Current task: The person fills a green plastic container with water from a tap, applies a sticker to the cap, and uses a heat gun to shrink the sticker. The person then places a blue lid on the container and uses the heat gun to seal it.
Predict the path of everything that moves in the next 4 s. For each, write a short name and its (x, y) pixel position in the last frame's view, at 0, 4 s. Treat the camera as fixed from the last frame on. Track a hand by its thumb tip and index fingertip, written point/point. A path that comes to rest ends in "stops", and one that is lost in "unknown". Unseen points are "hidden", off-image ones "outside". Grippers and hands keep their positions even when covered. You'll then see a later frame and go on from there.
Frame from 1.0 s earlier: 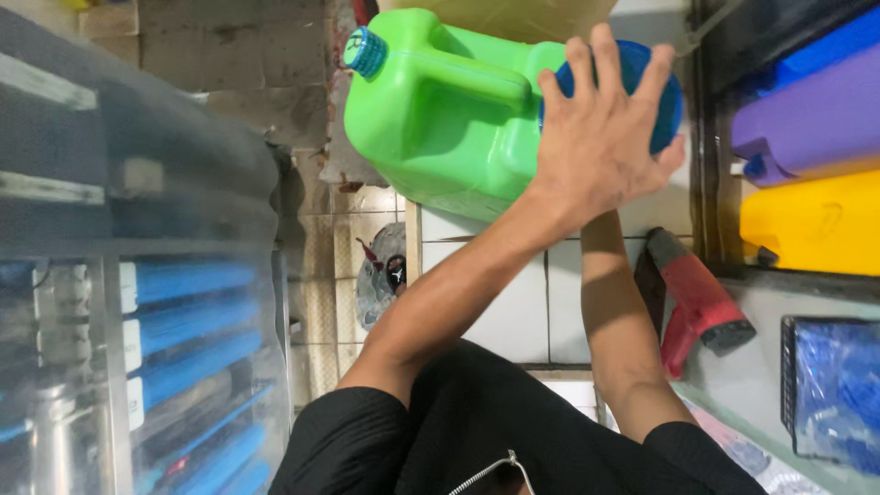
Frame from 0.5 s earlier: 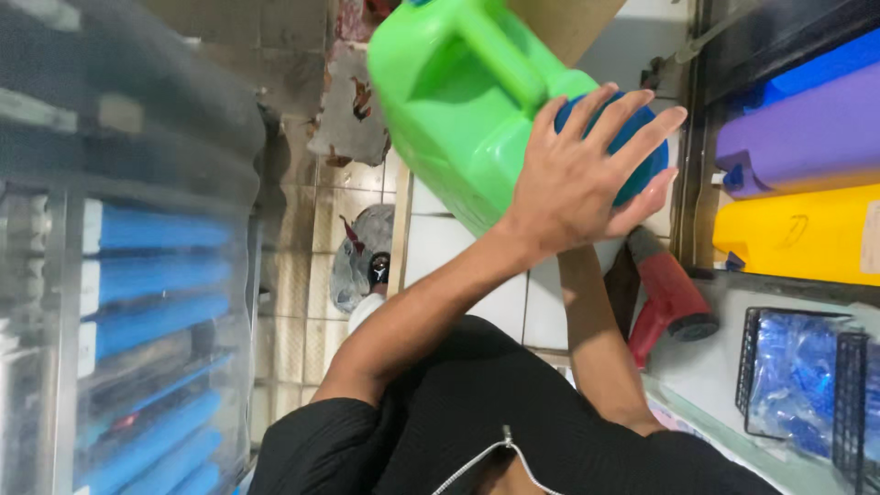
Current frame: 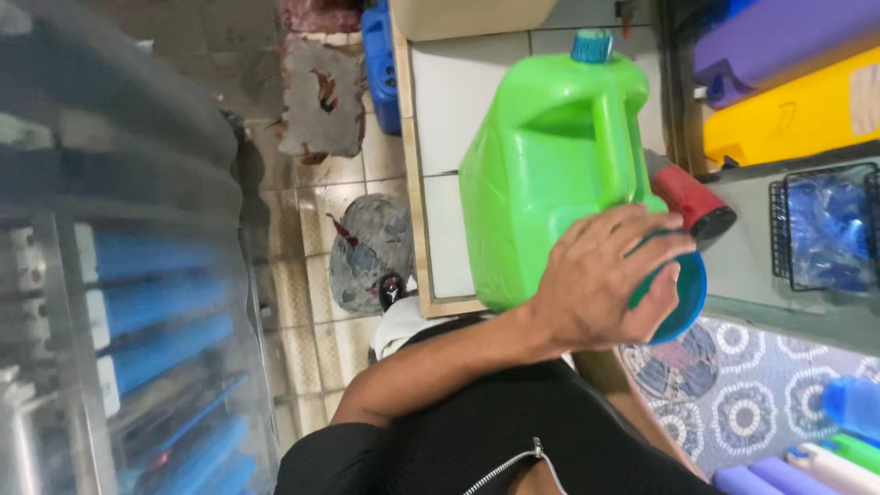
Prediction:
green jerrycan with blue lid: (564, 186) (601, 248)
left hand: (670, 275)/(683, 245) (731, 7)/outside
right hand: (590, 281)/(561, 260) (807, 46)/outside

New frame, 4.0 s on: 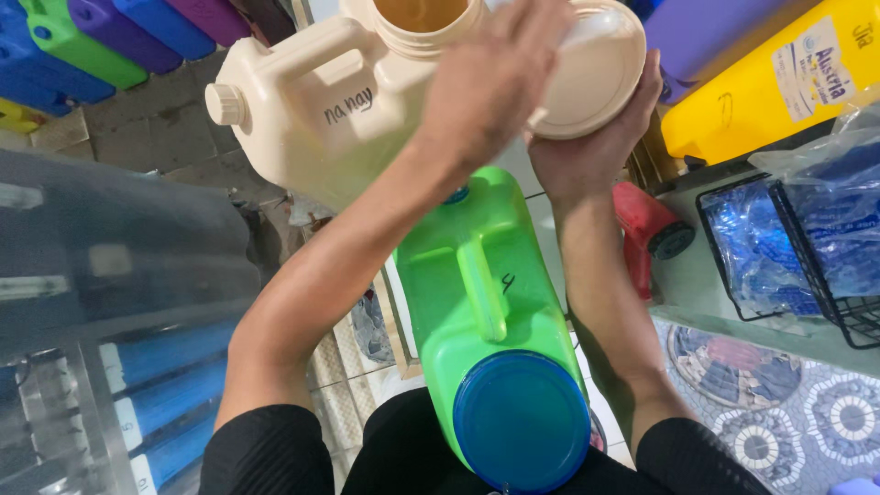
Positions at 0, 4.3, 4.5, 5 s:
beige jerrycan: (344, 103) (362, 93) (345, 219) (345, 219)
round beige lid: (584, 69) (548, 143) stops
left hand: (548, 62)/(554, 20) (394, 110)/(398, 93) (491, 303)/(507, 290) (555, 441)/(578, 412)
right hand: (660, 68)/(597, 27) (868, 396)/(823, 402) outside outside

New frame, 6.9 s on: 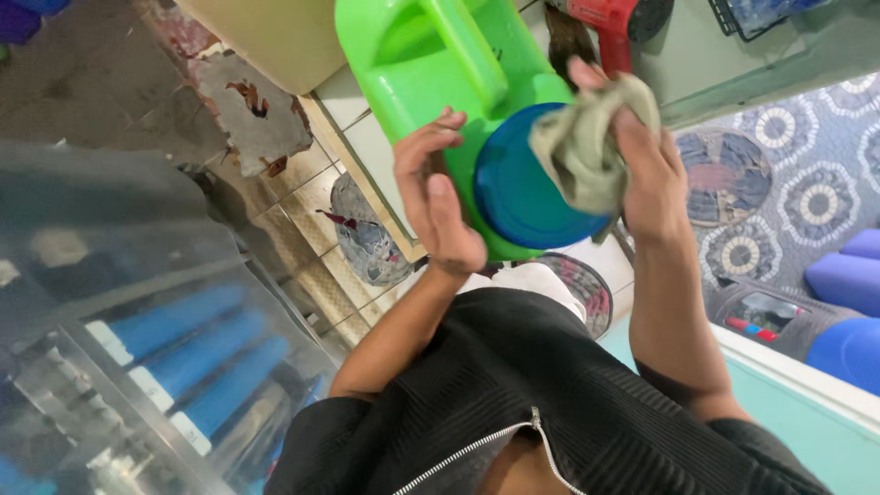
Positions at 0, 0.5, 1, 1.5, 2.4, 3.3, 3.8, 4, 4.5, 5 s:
olive green cloth: (591, 144) (772, 167) outside outside outside hidden hidden hidden hidden hidden
large blue printed shrink seal band: hidden hidden hidden hidden outside (709, 271) (567, 184) (541, 148) (556, 164) (556, 164)
left hand: (437, 179)/(442, 136) (698, 197)/(712, 129) outside/(877, 178) unknown
right hand: (622, 122)/(588, 85) (750, 126)/(648, 77) outside outside (682, 161)/(671, 155) (775, 221)/(742, 211) (630, 143)/(626, 110) (579, 101)/(576, 63) (633, 84)/(550, 36) outside

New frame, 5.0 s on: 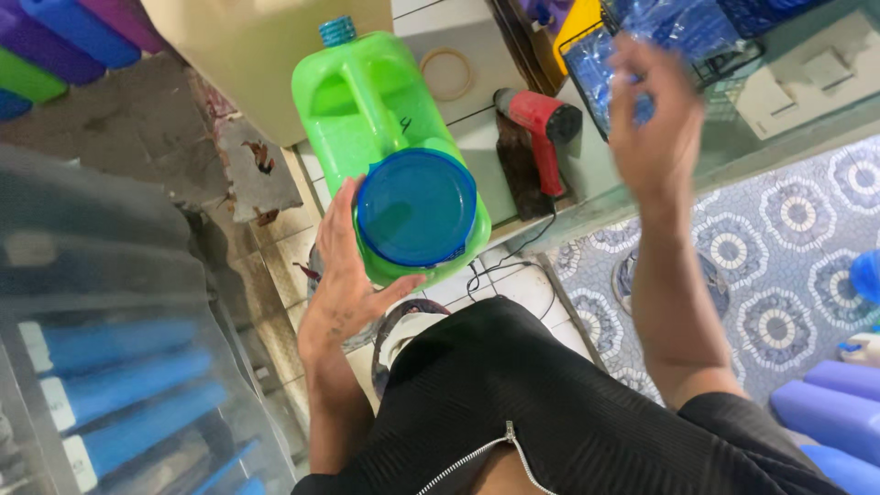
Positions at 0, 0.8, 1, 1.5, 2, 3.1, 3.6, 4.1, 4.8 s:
small blue shrink seal sleeve: hidden hidden hidden (659, 116) (557, 238) (462, 279) hidden hidden (448, 274)
red and gray heat gun: (539, 121) (539, 121) (539, 121) (539, 121) (539, 121) (539, 121) (539, 121) (551, 173) (538, 275)
left hand: (426, 279)/(346, 183) (503, 253)/(494, 183) (500, 276)/(502, 204) (606, 240)/(587, 167) (573, 238)/(567, 226) (440, 269)/(436, 260) (433, 258)/(434, 255) (441, 260)/(439, 256) (427, 260)/(432, 254)
right hand: (623, 84)/(622, 52) (692, 40)/(690, 45) (702, 52)/(697, 54) (694, 153)/(679, 146) (593, 246)/(591, 224) (444, 249)/(441, 255) (522, 181)/(529, 161) (517, 145)/(520, 159) (527, 298)/(533, 302)

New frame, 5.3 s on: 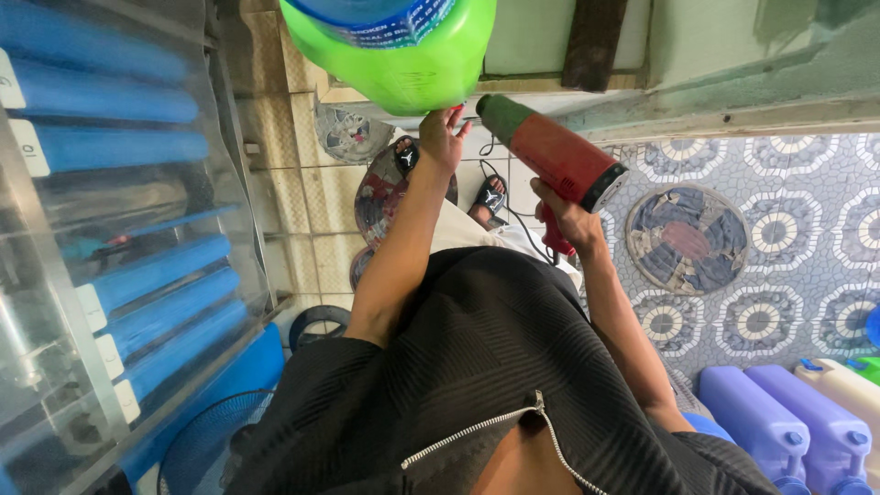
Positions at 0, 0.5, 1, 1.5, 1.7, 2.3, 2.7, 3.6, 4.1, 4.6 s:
green jerrycan with blue lid: (392, 48) (392, 48) (392, 48) outside outside outside outside outside outside outside
red and gray heat gun: (553, 154) (556, 157) (571, 158) (681, 169) (686, 242) (790, 145) outside (742, 14) (720, 199) (600, 282)
left hand: (449, 83)/(456, 76) (439, 81)/(453, 75) (381, 100)/(379, 87) (390, 83)/outside (403, 85)/outside (410, 74)/outside (417, 52)/outside outside outside outside
right hand: (529, 179)/(534, 189) (533, 185)/(536, 191) (551, 188)/(562, 193) (614, 188)/(625, 177) (604, 271)/(609, 241) (718, 227)/(730, 185) outside (791, 123)/(783, 98) (665, 289)/(666, 251) (543, 300)/(550, 281)

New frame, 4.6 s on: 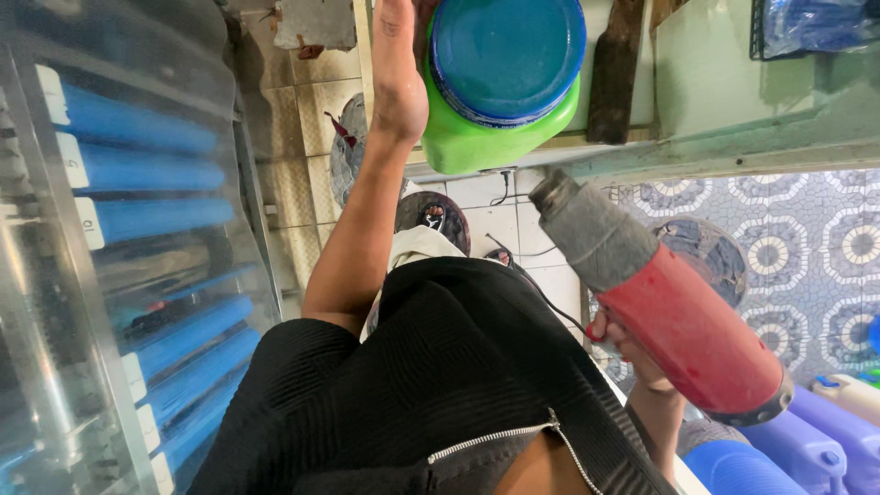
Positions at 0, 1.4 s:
green jerrycan with blue lid: (502, 76) outside
red and gray heat gun: (667, 309) outside
left hand: (397, 8)/outside outside
right hand: (617, 330)/(620, 313) outside

